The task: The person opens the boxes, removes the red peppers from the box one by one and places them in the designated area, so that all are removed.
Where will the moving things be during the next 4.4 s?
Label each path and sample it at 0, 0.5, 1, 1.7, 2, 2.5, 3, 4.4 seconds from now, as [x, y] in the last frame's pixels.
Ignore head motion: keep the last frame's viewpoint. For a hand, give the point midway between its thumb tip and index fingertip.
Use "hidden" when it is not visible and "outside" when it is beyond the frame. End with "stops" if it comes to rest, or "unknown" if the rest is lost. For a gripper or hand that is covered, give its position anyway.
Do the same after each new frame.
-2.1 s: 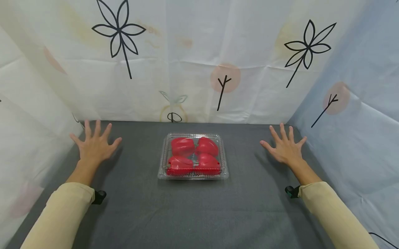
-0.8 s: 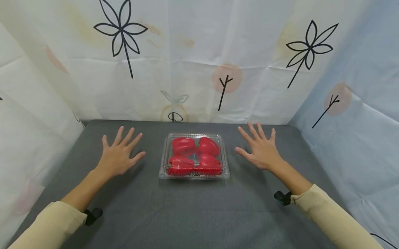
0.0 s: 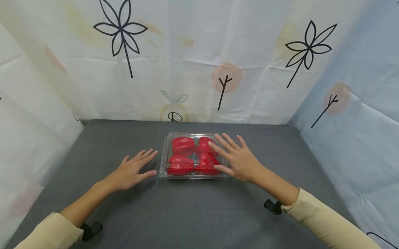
left hand: [154, 163] [157, 168] [157, 170] [158, 168] [158, 169] [159, 169] [159, 168] [165, 171]
right hand: [212, 156] [202, 170] [194, 174] [185, 177] [181, 178] [175, 179] [173, 179] [172, 176]

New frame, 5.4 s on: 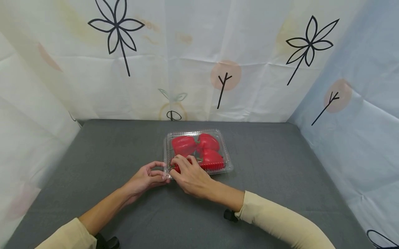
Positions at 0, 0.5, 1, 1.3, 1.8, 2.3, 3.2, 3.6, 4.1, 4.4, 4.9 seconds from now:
left hand: [164, 171] [164, 172] [164, 165] [164, 164] [164, 164] [164, 164] [165, 160] stops
right hand: [173, 176] [173, 176] [171, 179] [178, 173] [204, 158] [211, 158] [217, 161] [220, 161] stops

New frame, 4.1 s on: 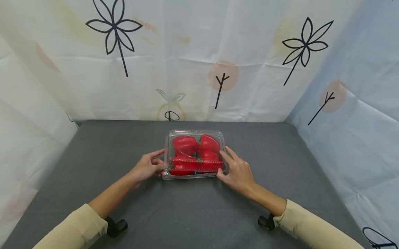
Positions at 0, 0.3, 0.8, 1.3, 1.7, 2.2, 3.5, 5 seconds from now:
clear plastic clamshell box: [196, 154] [196, 154] [196, 154] [195, 156] [195, 156] [195, 158] [195, 159] [195, 163]
left hand: [164, 158] [164, 158] [164, 158] [163, 160] [163, 161] [162, 164] [163, 170] [163, 174]
right hand: [220, 161] [220, 161] [220, 160] [221, 161] [223, 155] [227, 140] [220, 127] [217, 139]

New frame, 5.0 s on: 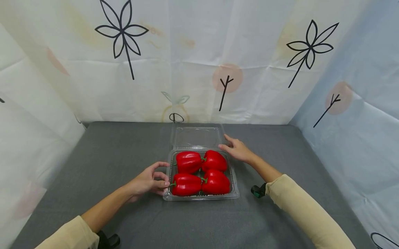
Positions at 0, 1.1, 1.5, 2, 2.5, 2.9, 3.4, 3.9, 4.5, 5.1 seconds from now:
red bell pepper: [216, 183] [216, 183] [216, 183] [216, 183] [216, 182] [216, 182] [216, 181] [216, 180] [217, 174] [231, 166]
right hand: [221, 140] [222, 170] [218, 175] [215, 179] [212, 182] [212, 182] [212, 181] [214, 179] [218, 172] [227, 159]

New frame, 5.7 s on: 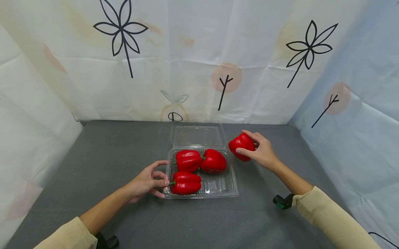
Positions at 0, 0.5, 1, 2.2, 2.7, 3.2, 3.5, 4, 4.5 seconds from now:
red bell pepper: [242, 147] [256, 140] [266, 141] stops
right hand: [240, 141] [255, 133] [267, 135] [264, 132] [241, 138] [221, 154] [214, 160] stops

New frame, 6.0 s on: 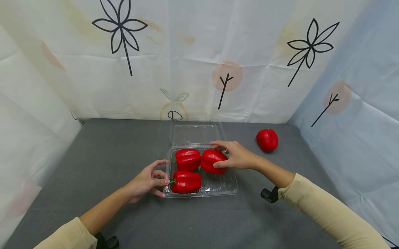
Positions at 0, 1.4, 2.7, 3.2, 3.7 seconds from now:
red bell pepper: [214, 162] [244, 135] [244, 138] [241, 138] [240, 138]
right hand: [211, 155] [246, 130] [245, 134] [242, 134] [241, 135]

